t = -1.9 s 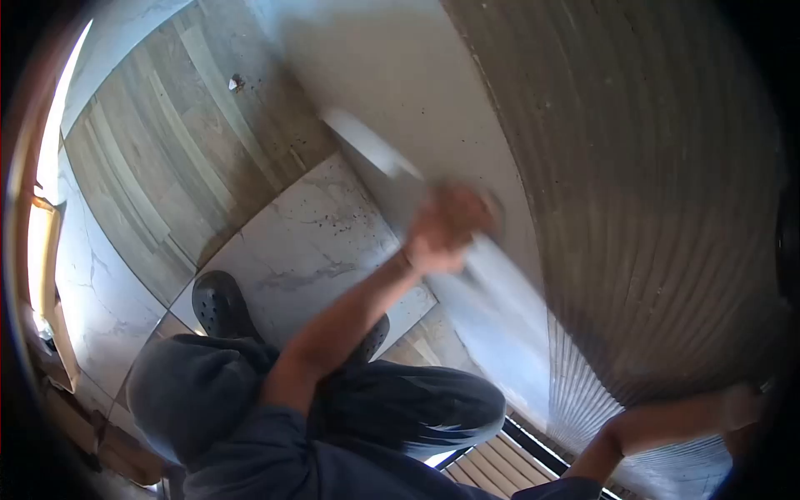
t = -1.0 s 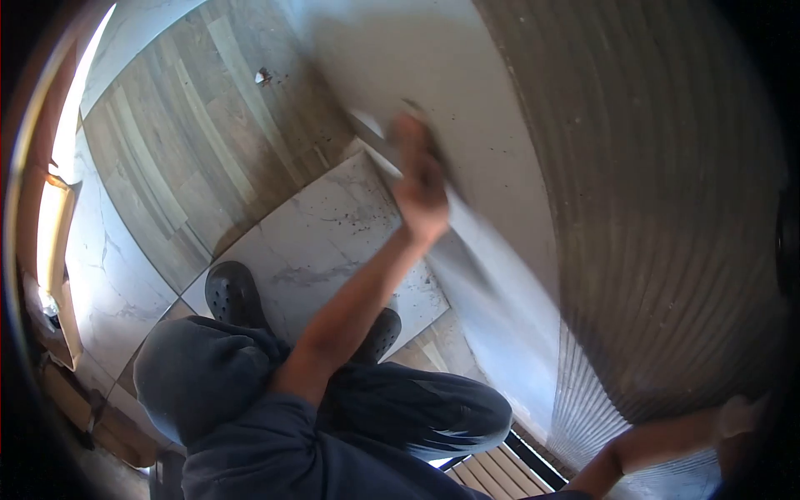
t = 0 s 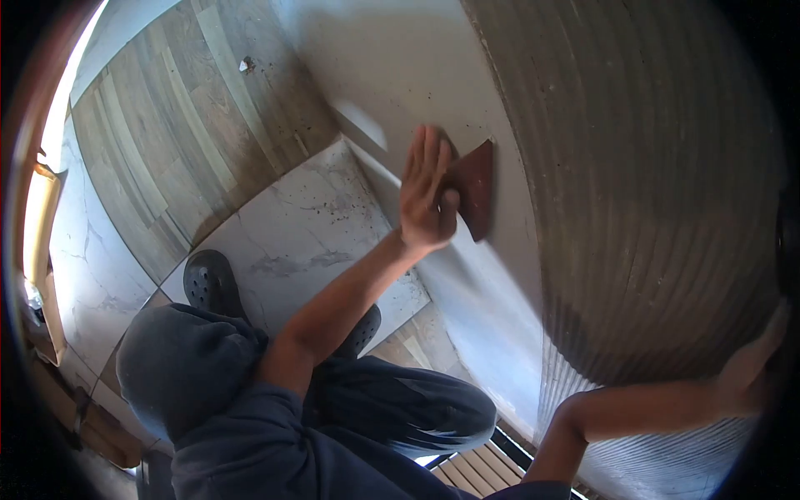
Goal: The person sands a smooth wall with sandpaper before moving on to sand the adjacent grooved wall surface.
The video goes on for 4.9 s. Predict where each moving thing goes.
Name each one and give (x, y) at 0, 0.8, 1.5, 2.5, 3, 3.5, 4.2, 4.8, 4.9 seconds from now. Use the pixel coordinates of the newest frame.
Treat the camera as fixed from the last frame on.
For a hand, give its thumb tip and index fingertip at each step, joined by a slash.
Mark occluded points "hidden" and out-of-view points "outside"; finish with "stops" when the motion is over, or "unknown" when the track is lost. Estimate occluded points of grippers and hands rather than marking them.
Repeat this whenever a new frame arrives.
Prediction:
folded sandpaper sheet: (472, 187) (478, 146) (423, 134) (478, 128) (510, 184) (393, 78) (380, 78) (407, 103) (378, 67)
left hand: (448, 181)/(443, 138) (487, 184)/(493, 141) (407, 135)/(394, 100) (461, 158)/(471, 123) (480, 199)/(510, 178) (404, 120)/(398, 82) (413, 122)/(399, 92) (410, 128)/(406, 87) (406, 123)/(401, 82)

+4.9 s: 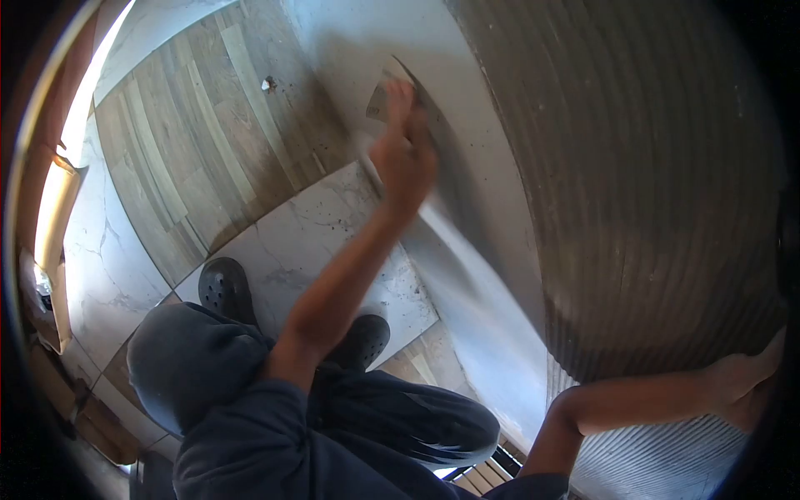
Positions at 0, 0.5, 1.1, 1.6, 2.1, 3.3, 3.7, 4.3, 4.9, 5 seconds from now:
folded sandpaper sheet: (392, 92) (444, 148) (435, 124) (411, 51) (389, 6) outside outside outside (420, 62) outside
left hand: (418, 145)/(414, 107) (456, 173)/(462, 144) (441, 137)/(451, 111) (421, 72)/(415, 41) (419, 23)/outside outside outside (405, 8)/outside (462, 83)/(455, 43) (431, 19)/outside

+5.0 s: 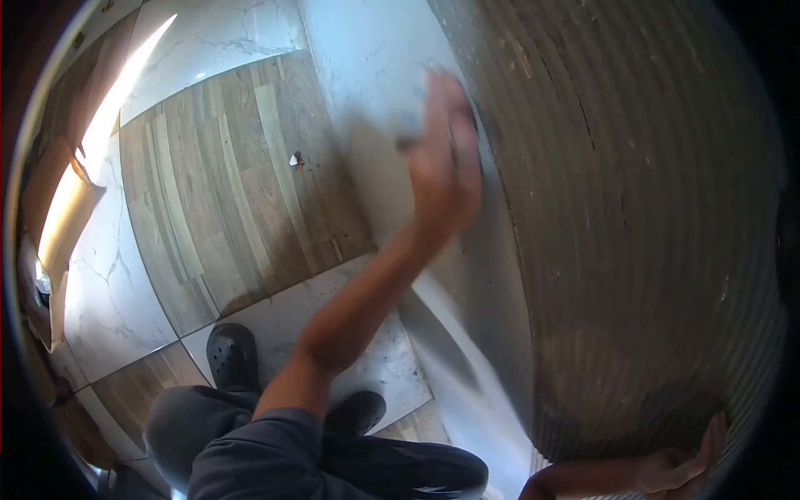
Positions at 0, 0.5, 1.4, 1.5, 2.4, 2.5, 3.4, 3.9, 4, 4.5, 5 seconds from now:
folded sandpaper sheet: (438, 115) (473, 238) (434, 182) (462, 239) (386, 205) (442, 274) (456, 319) (411, 296) (400, 292) (375, 293) (466, 330)
left hand: (474, 159)/(473, 128) (506, 280)/(514, 237) (438, 178)/(428, 154) (452, 223)/(452, 186) (403, 220)/(409, 209) (461, 310)/(447, 264) (440, 319)/(438, 276) (410, 294)/(409, 259) (394, 288)/(397, 257) (366, 293)/(373, 265) (478, 356)/(478, 315)
right hand: (708, 457)/(719, 416) (700, 476)/(711, 424) (692, 469)/(706, 429) (692, 469)/(706, 430) (695, 452)/(700, 423) (693, 451)/(699, 422) (676, 449)/(680, 425) (558, 390)/(597, 363) (480, 378)/(514, 338) (453, 370)/(459, 339) (486, 458)/(495, 437)

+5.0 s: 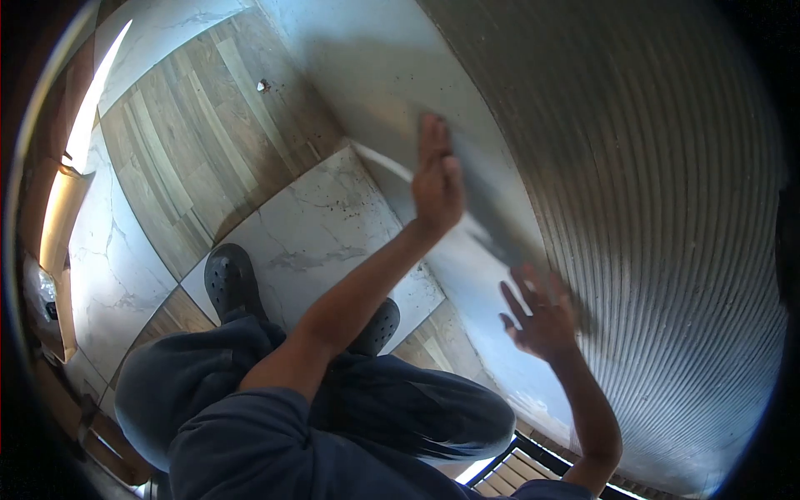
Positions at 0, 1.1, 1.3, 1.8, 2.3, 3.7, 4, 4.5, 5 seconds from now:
folded sandpaper sheet: (432, 137) (366, 142) (453, 204) (400, 167) (406, 155) (437, 187) (452, 193) (440, 258) (479, 269)
left hand: (452, 158)/(441, 124) (394, 154)/(398, 143) (451, 215)/(448, 185) (419, 180)/(411, 166) (417, 166)/(408, 144) (446, 198)/(433, 176) (452, 220)/(458, 195) (426, 281)/(444, 277) (438, 270)/(450, 270)
right hand: (509, 314)/(509, 279) (730, 286)/(753, 264) (735, 290)/(753, 270) (741, 289)/(750, 275) (743, 322)/(749, 314) (735, 324)/(744, 283) (598, 295)/(617, 270) (449, 269)/(456, 269) (423, 303)/(476, 264)

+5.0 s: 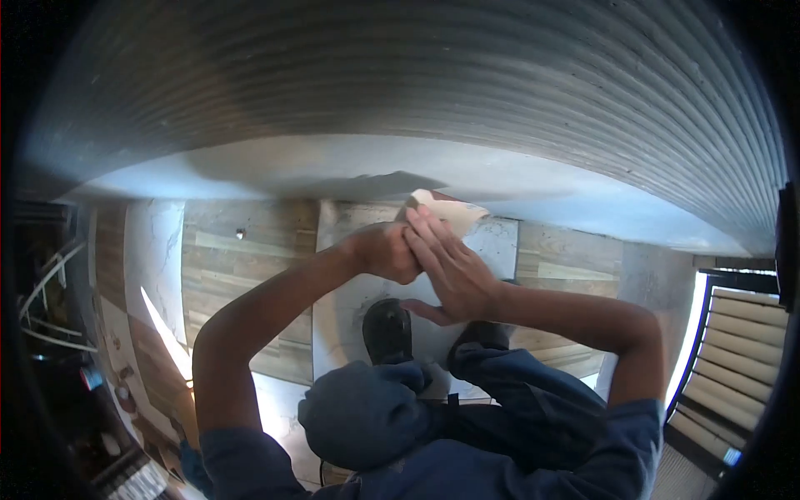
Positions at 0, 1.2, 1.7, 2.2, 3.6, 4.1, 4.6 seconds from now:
folded sandpaper sheet: (444, 215) (478, 174) (426, 166) (535, 180) (427, 207) (355, 176) (367, 182)
left hand: (416, 248)/(426, 238) (352, 223)/(350, 228) (413, 228)/(409, 229) (529, 279)/(519, 275) (447, 254)/(449, 265) (342, 291)/(351, 294) (337, 300)/(342, 300)
right hand: (408, 297)/(411, 228) (470, 176)/(495, 156) (445, 182)/(456, 157) (526, 189)/(543, 174) (439, 201)/(420, 200) (381, 196)/(346, 185) (399, 200)/(373, 192)

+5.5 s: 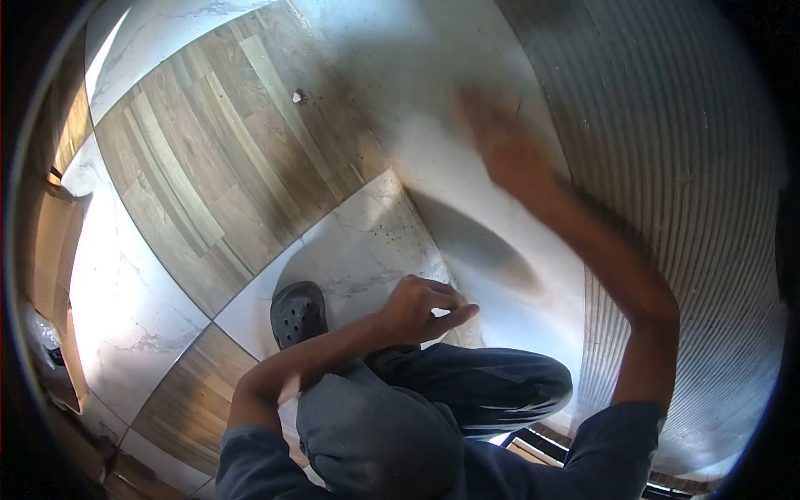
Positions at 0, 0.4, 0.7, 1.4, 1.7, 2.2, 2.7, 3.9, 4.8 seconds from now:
folded sandpaper sheet: (481, 110) (504, 93) (528, 84) (517, 166) (569, 208) (505, 92) (436, 26) outside (424, 79)
left hand: (469, 309)/(458, 313) (484, 319)/(469, 318) (475, 313)/(462, 311) (485, 243)/(484, 215) (551, 236)/(558, 209) (530, 134)/(528, 113) (464, 51)/(459, 24) outside (408, 72)/(408, 49)
right hand: (495, 148)/(474, 118) (511, 145)/(487, 108) (526, 150)/(504, 107) (533, 211)/(508, 178) (580, 221)/(582, 204) (690, 173)/(701, 148) (683, 165)/(698, 141) (674, 152)/(693, 128) (679, 137)/(701, 120)

